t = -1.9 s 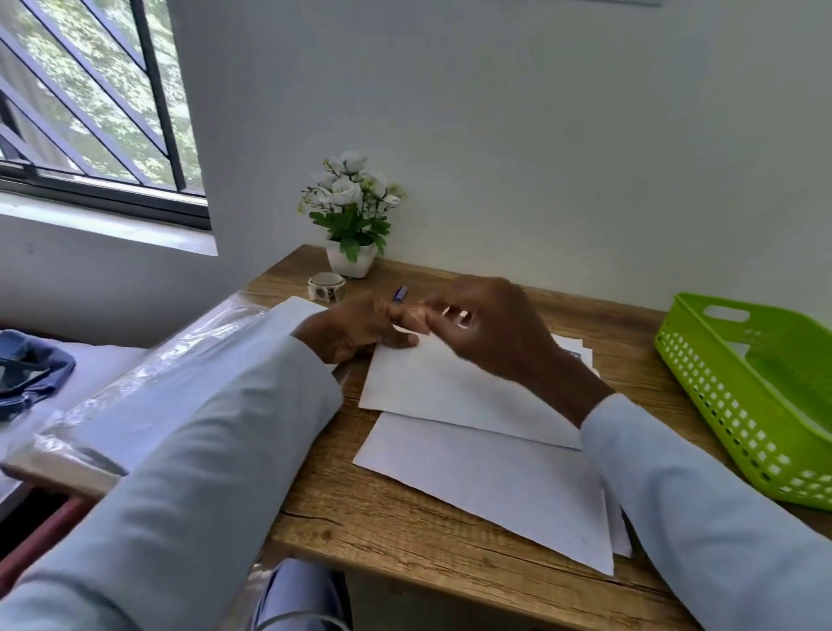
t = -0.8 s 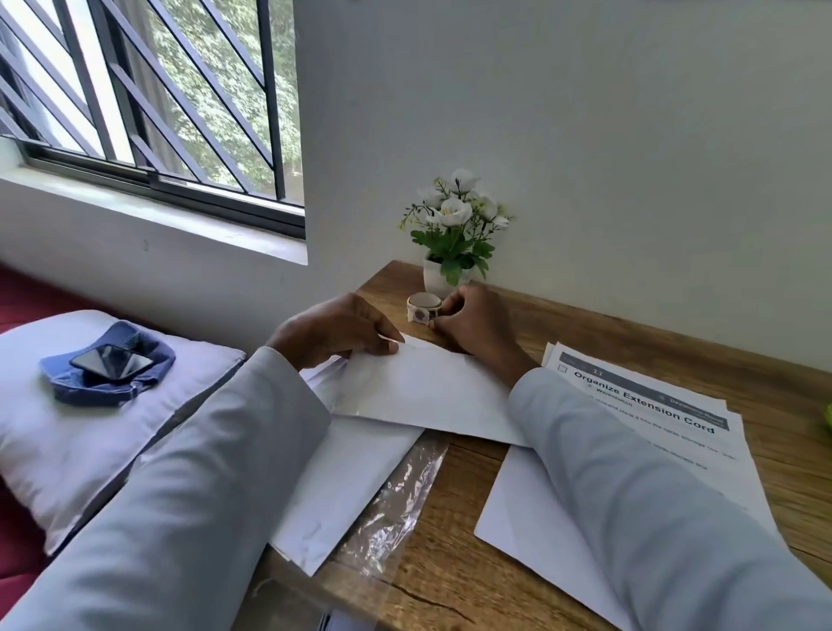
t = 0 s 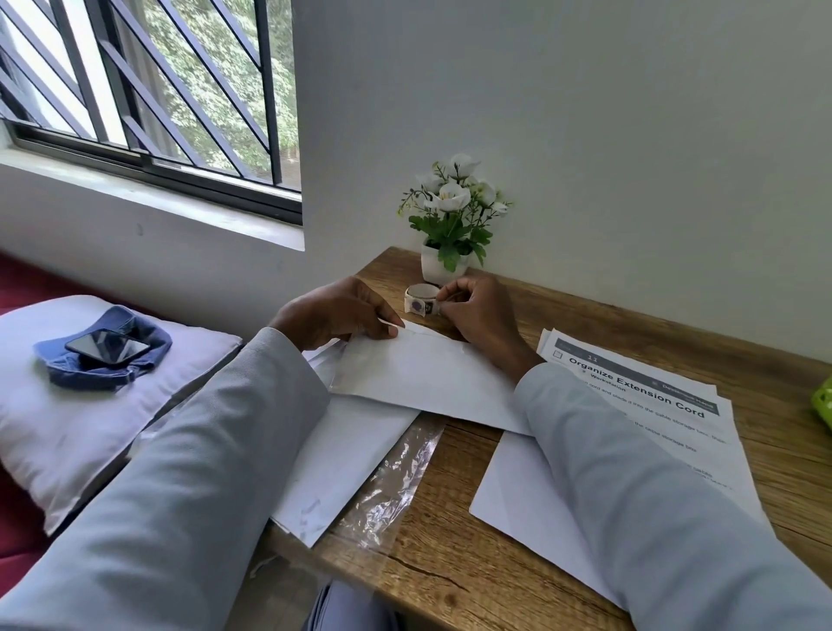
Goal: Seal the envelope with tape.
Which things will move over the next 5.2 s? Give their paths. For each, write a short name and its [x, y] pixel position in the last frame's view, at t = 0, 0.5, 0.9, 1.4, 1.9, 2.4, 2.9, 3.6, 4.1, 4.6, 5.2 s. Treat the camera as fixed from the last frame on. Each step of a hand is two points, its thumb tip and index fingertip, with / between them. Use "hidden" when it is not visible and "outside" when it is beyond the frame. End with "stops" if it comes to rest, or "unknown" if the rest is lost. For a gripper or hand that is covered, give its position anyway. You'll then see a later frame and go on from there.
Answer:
white envelope: [432, 373] [432, 375] [448, 376] [448, 376] [448, 376] [448, 376] [448, 376] [448, 376] [448, 376] [448, 376] [489, 388]
patterned tape roll: [422, 299] [422, 302] [429, 301] [436, 298] [437, 298] [430, 300] [426, 278] [436, 287] [423, 287] [436, 289] [450, 300]
small piece of patterned tape: hidden hidden hidden hidden hidden hidden hidden hidden [444, 295] [466, 284] [564, 325]
left hand: [391, 336]/[400, 330] [391, 334]/[399, 329] [414, 302]/[415, 287] [426, 308]/[430, 293] [432, 309]/[431, 295] [439, 323]/[448, 273] [450, 292]/[444, 253] [449, 272]/[449, 270] [436, 272]/[432, 263] [445, 296]/[444, 276] [531, 348]/[521, 331]
right hand: [440, 304]/[438, 298] [441, 307]/[438, 300] [448, 305]/[447, 299] [456, 306]/[456, 301] [465, 300]/[460, 298] [466, 299]/[457, 293] [450, 296]/[449, 286] [449, 286]/[456, 280] [449, 298]/[457, 291] [474, 289]/[481, 287] [572, 336]/[577, 318]

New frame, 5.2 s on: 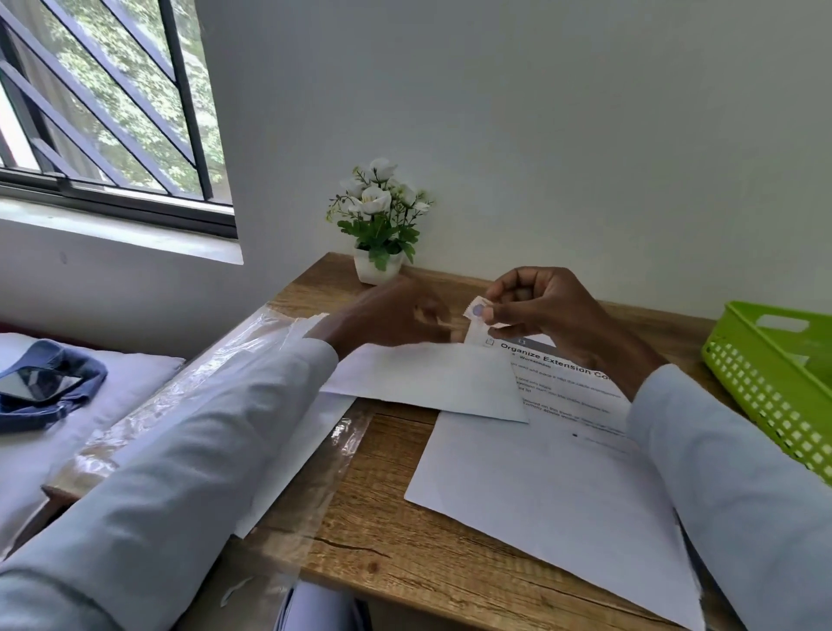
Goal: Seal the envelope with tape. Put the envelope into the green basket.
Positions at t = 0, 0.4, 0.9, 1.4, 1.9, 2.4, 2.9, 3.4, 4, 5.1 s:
white envelope: [416, 375] [437, 382] [469, 403] [483, 408] [495, 389] [500, 395] [500, 395] [501, 392] [501, 379] [751, 324]
small piece of patterned tape: [478, 310] [554, 342] [576, 376] [563, 395] [599, 353] [597, 353] [588, 352] [596, 353] [607, 344] hidden
left hand: [454, 334]/[447, 319] [464, 370]/[454, 343] [501, 399]/[492, 363] [522, 396]/[519, 361] [552, 366]/[561, 349] [584, 356]/[573, 352] [585, 352]/[574, 350] [601, 350]/[586, 352] [613, 335]/[588, 340] [580, 246]/[580, 221]
right hand: [485, 318]/[489, 302] [561, 350]/[559, 337] [578, 382]/[576, 371] [565, 395]/[565, 387] [605, 351]/[634, 328] [599, 348]/[643, 324] [590, 344]/[626, 314] [596, 344]/[607, 346] [600, 353]/[601, 338] outside/[821, 312]

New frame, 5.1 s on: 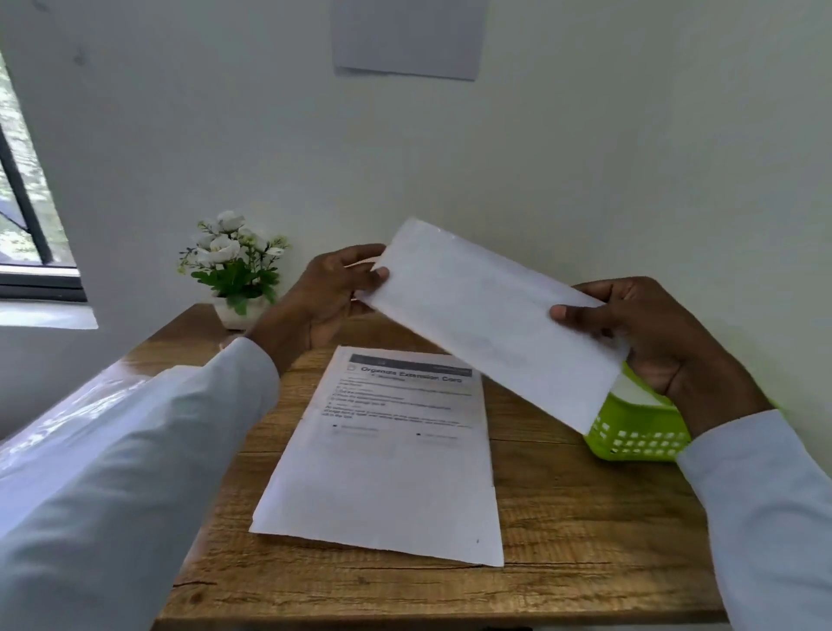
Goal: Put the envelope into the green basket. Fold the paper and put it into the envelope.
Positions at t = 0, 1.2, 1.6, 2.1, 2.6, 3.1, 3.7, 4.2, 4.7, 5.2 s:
white envelope: [491, 319] [625, 354] [622, 347] [654, 368] [626, 381] [627, 379] [605, 371] stops
left hand: [388, 273]/[391, 253] [580, 352]/[574, 325] [601, 315]/[570, 289] [616, 303]/[582, 324] [607, 331]/[585, 342] [610, 405]/[595, 373] [546, 322]/[538, 317] [351, 399]/[332, 373] [370, 398]/[333, 386] [354, 394]/[343, 385]
right hand: [552, 315]/[547, 303] [677, 398]/[686, 384] [684, 363]/[691, 368] [731, 377]/[725, 384] [681, 383]/[680, 372] [626, 405]/[657, 382] [525, 295]/[529, 296] [413, 398]/[428, 385] [415, 407]/[450, 375] [417, 403]/[456, 351]

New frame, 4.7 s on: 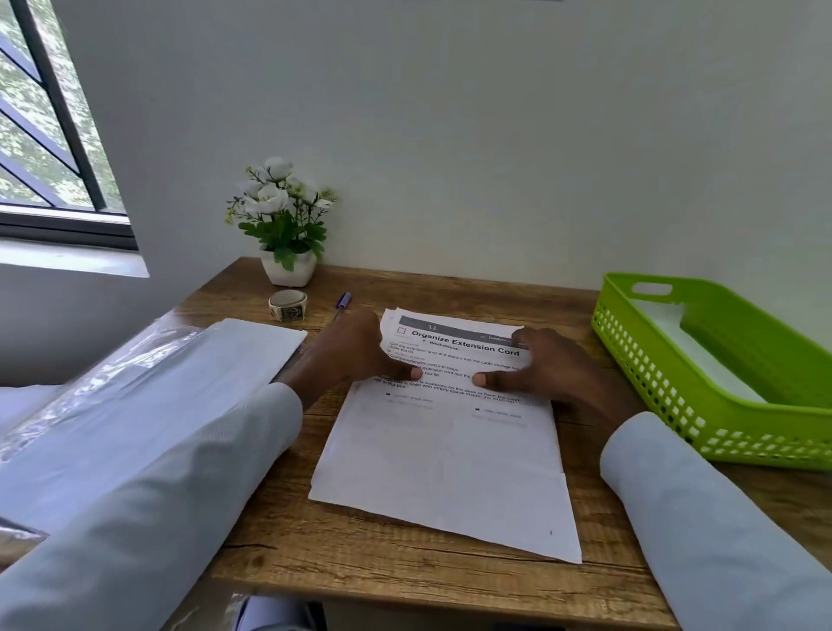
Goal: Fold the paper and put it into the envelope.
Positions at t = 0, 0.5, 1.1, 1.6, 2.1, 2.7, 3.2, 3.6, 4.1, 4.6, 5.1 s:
printed sheet titled Organize Extension Cord: [449, 416] [450, 414] [449, 338] [456, 369] [462, 365] [446, 349] [452, 338] [451, 331] [452, 293] [403, 290] [417, 304]
white envelope: [150, 410] [150, 410] [150, 410] [150, 410] [150, 410] [150, 410] [150, 410] [150, 410] [150, 410] [150, 410] [208, 414]
left hand: [423, 366]/[382, 351] [406, 361]/[394, 351] [381, 304]/[378, 306] [380, 326]/[395, 314] [400, 322]/[399, 288] [403, 348]/[409, 300] [405, 341]/[407, 299] [400, 310]/[398, 302] [391, 284]/[391, 284] [370, 302]/[364, 318] [274, 349]/[217, 328]
right hand: [471, 380]/[505, 347] [473, 375]/[514, 322] [494, 335]/[486, 317] [517, 337]/[507, 324] [532, 329]/[523, 314] [503, 338]/[497, 301] [507, 355]/[498, 300] [504, 314]/[507, 308] [503, 307]/[499, 295] [423, 298]/[418, 290] [423, 315]/[426, 309]

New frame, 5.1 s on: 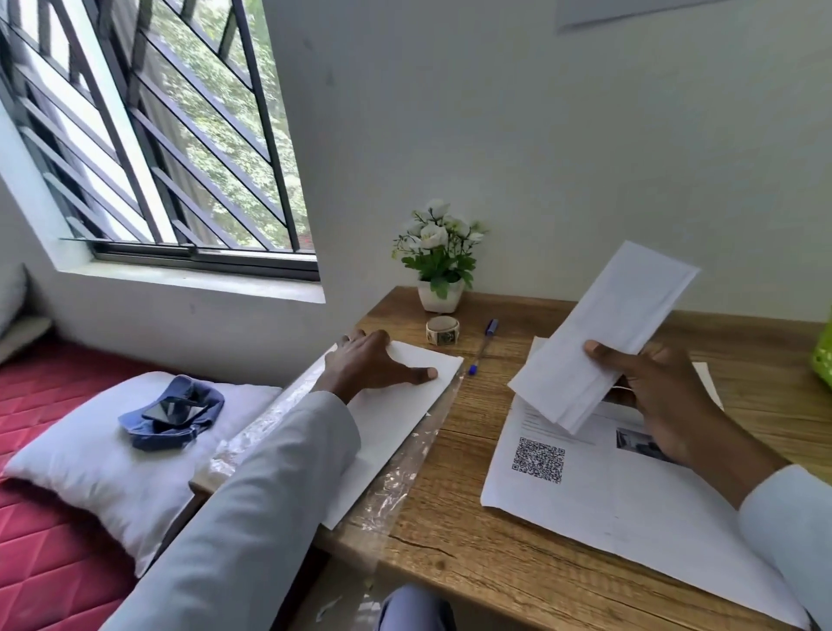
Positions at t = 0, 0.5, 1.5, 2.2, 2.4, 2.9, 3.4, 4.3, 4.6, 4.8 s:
printed sheet titled Organize Extension Cord: [605, 336] [600, 344] [608, 342] [660, 306] [631, 317] [656, 340] [730, 330] [759, 328] [767, 329] [766, 329]
white envelope: [377, 423] [379, 416] [361, 413] [470, 375] [526, 369] [534, 321] [584, 357] [606, 362] [607, 354] [600, 347]
left hand: [435, 370]/[385, 348] [422, 361]/[392, 326] [397, 344]/[381, 336] [513, 283]/[517, 261] [519, 261]/[518, 250] [447, 289]/[434, 275] [511, 355]/[502, 336] [515, 353]/[512, 347] [532, 339]/[529, 325] [531, 327]/[527, 312]
right hand: [587, 345]/[587, 338] [583, 352]/[587, 345] [594, 345]/[595, 335] [652, 309]/[637, 289] [626, 322]/[611, 302] [642, 341]/[637, 329] [701, 339]/[714, 327] [724, 336]/[739, 327] [731, 334]/[752, 325] [729, 335]/[751, 324]

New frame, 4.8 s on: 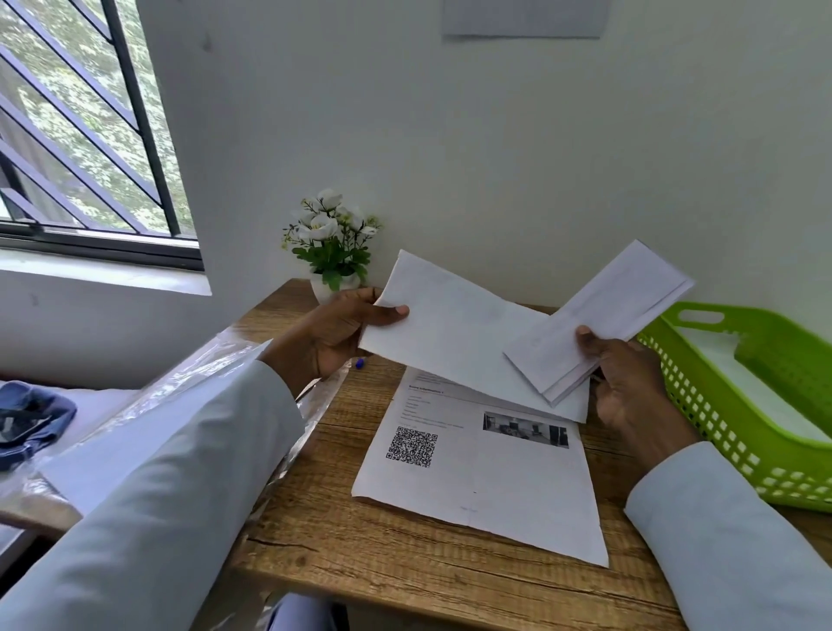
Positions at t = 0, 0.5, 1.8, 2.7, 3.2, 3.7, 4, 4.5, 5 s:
printed sheet titled Organize Extension Cord: [599, 321] [616, 298] [581, 338] [586, 338] [585, 340] [585, 337] [586, 336] [582, 330] [564, 323]
white envelope: [472, 338] [447, 218] [398, 357] [400, 356] [399, 359] [400, 353] [397, 379] [397, 396] [397, 401]
left hand: [408, 320]/[410, 305] [427, 188]/[435, 177] [492, 394]/[489, 360] [501, 391]/[491, 368] [495, 399]/[485, 372] [476, 374]/[469, 368] [485, 369]/[483, 382] [509, 369]/[496, 379] [510, 346]/[504, 359]
right hand: [573, 327]/[591, 318] [588, 304]/[598, 296] [571, 349]/[584, 338] [578, 347]/[591, 337] [578, 349]/[588, 339] [578, 345]/[587, 333] [578, 343]/[589, 332] [575, 337]/[589, 326] [532, 352]/[541, 342]

